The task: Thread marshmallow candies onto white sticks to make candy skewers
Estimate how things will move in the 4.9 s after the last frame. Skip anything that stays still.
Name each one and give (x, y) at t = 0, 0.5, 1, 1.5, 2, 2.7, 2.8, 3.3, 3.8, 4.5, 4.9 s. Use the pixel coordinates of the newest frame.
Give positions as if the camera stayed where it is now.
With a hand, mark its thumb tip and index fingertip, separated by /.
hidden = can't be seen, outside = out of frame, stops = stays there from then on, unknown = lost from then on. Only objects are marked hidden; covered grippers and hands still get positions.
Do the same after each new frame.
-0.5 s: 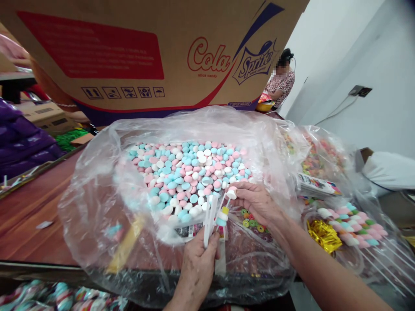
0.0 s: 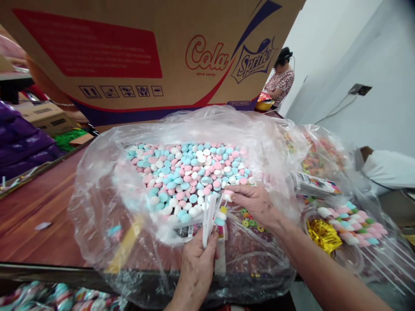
pink and white marshmallow: (228, 195) (224, 205) (220, 205) (221, 204) (221, 204) (222, 204) (222, 203) (228, 208) (232, 210) (223, 205) (221, 205)
left hand: (217, 231)/(215, 254) (217, 231)/(217, 244) (217, 230)/(214, 247) (215, 230)/(215, 247) (215, 231)/(215, 249) (218, 231)/(215, 246) (217, 231)/(216, 246) (219, 235)/(218, 253) (220, 237)/(219, 258) (217, 231)/(216, 253) (217, 230)/(216, 251)
right hand: (229, 196)/(224, 190) (228, 212)/(215, 201) (246, 198)/(240, 200) (245, 200)/(244, 204) (250, 214)/(249, 221) (246, 224)/(244, 229) (245, 224)/(243, 229) (244, 204)/(245, 204) (240, 198)/(244, 197) (246, 200)/(245, 203) (235, 213)/(229, 213)

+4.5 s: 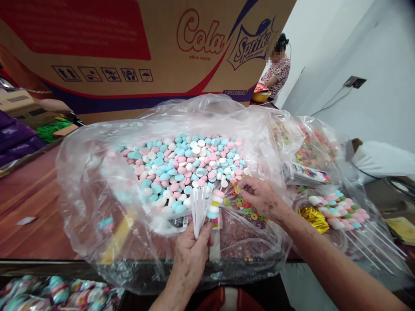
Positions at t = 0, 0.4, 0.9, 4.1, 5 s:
green gummy ring: hidden hidden (233, 187) hidden (223, 192)
right hand: (241, 190)/(239, 194) (229, 203)/(224, 204) (235, 188)/(235, 187) (230, 202)/(222, 202) (227, 183)/(221, 178)

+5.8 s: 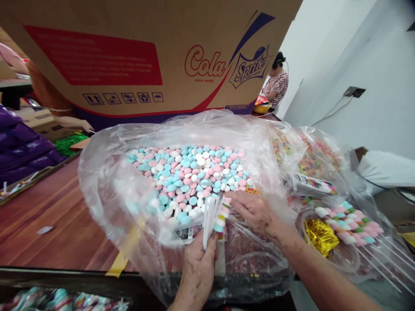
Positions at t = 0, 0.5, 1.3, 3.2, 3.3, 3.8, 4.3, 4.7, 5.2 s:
bundle of white sticks: (209, 223) (206, 222) (208, 220) hidden (208, 212) (202, 215) (173, 227) (169, 232) (173, 234)
marshmallow candy skewer: (222, 214) (219, 216) (227, 207) (330, 211) (335, 217) (332, 231) stops
left hand: (217, 233)/(217, 247) (213, 232)/(212, 252) (229, 232)/(228, 251) unknown
right hand: (232, 203)/(221, 198) (228, 209)/(216, 199) (226, 220)/(232, 186) (341, 221)/(329, 218) (345, 219)/(335, 210) (226, 271)/(230, 226) (211, 202)/(206, 206) (186, 219)/(186, 218) (199, 201)/(198, 202)

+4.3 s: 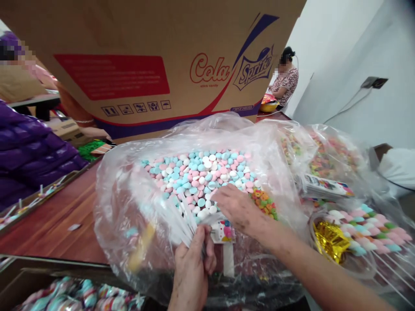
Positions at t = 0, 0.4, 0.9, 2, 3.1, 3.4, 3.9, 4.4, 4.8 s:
bundle of white sticks: (184, 226) (180, 232) (184, 233) (204, 223) (210, 222) (211, 221) (221, 222) stops
white skewer stick: hidden hidden hidden (219, 217) (226, 219) (228, 218) (236, 219) stops
white marshmallow: hidden hidden hidden hidden hidden (239, 206) (246, 199) (246, 198) (242, 202)
left hand: (206, 224)/(212, 232) (203, 232)/(209, 239) (204, 232)/(211, 239) (221, 228)/(227, 240) (225, 232)/(226, 237) (226, 232)/(227, 242) (230, 236)/(230, 249) (229, 235)/(231, 243) (229, 237)/(229, 254)
right hand: (218, 203)/(214, 207) (195, 219)/(195, 218) (207, 202)/(206, 203) (247, 199)/(242, 199) (243, 213)/(238, 214) (245, 209)/(238, 208) (248, 200)/(248, 196) (248, 201)/(246, 195) (243, 204)/(238, 199)

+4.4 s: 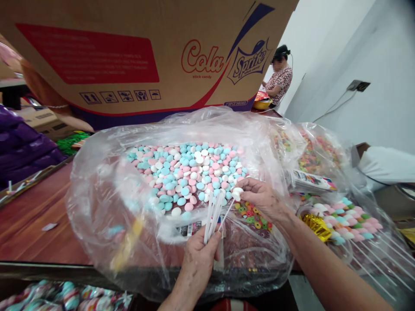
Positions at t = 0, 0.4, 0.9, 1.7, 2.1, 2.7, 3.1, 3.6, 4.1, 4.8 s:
bundle of white sticks: (211, 219) (211, 221) (210, 219) (205, 218) (206, 218) (206, 219) (210, 220) (216, 222) (216, 222) (198, 220)
white skewer stick: (226, 215) (224, 216) (221, 216) (218, 221) (218, 221) (218, 222) (223, 218) (226, 220) (226, 222) (213, 218)
white marshmallow: (237, 194) (233, 197) (226, 198) (219, 220) (219, 218) (219, 219) (222, 221) (226, 223) (226, 223) (213, 220)
yellow gummy ring: hidden hidden hidden hidden hidden hidden (237, 202) (236, 199) (235, 206) (215, 211)
left hand: (220, 231)/(221, 239) (219, 233)/(218, 249) (220, 232)/(220, 241) (219, 229)/(217, 234) (218, 229)/(217, 236) (217, 230)/(216, 237) (219, 232)/(220, 241) (221, 233)/(225, 240) (221, 232)/(225, 235) (215, 228)/(214, 246)
right hand: (239, 196)/(237, 190) (234, 199)/(229, 194) (230, 200)/(222, 194) (238, 203)/(229, 201) (241, 201)/(237, 203) (238, 206)/(236, 210) (237, 204)/(233, 198) (236, 205)/(234, 197) (238, 206)/(235, 203) (238, 189)/(234, 187)

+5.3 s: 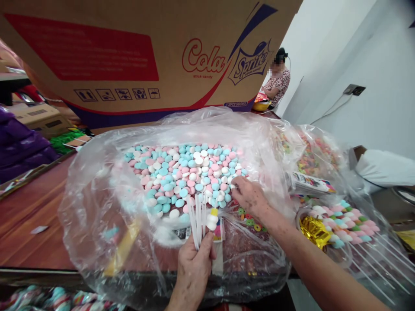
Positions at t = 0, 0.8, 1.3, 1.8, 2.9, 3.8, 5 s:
bundle of white sticks: (198, 223) (202, 223) (208, 221) (209, 220) (204, 220) hidden (199, 222)
white skewer stick: (212, 220) (215, 220) (221, 218) (221, 218) (217, 219) hidden (213, 217)
pink and white marshmallow: (233, 187) (228, 182) (230, 191) (229, 191) (221, 208) hidden (215, 207)
right hand: (235, 190)/(230, 187) (227, 187)/(224, 183) (229, 192)/(226, 186) (229, 192)/(224, 186) (229, 209)/(219, 199) (238, 186)/(231, 182) (242, 205)/(234, 203)

